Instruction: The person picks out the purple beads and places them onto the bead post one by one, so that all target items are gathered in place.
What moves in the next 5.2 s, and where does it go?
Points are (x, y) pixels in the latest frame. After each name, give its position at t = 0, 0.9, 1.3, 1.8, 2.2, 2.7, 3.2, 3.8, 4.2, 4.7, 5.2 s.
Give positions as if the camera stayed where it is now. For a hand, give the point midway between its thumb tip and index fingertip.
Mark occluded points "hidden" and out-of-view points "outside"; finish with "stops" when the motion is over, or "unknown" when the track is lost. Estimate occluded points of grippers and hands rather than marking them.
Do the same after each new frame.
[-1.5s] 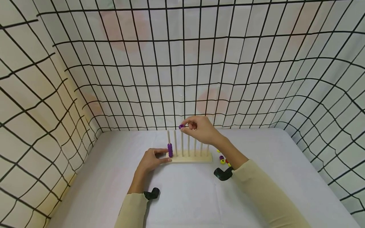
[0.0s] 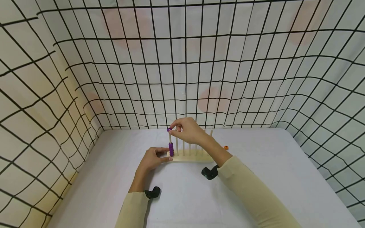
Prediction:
purple bead: (169, 130) (170, 142) stops
right hand: (172, 131) (181, 128) (192, 125) (208, 126) (217, 132) (224, 141) (226, 151) (226, 156) (226, 157) (225, 157) (227, 155)

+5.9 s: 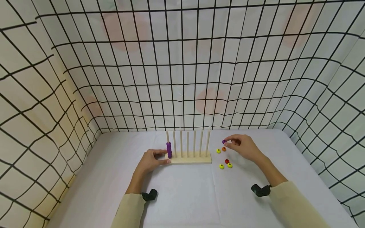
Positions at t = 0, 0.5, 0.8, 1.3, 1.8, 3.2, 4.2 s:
purple bead: (224, 141) (221, 135) (217, 131) (205, 128) (191, 125) (167, 130) (169, 141)
right hand: (226, 143) (223, 137) (220, 133) (208, 130) (193, 127) (170, 131) (174, 130)

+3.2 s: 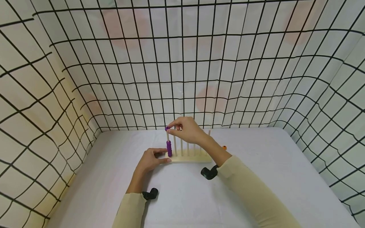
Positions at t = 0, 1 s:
purple bead: (167, 129) (168, 140)

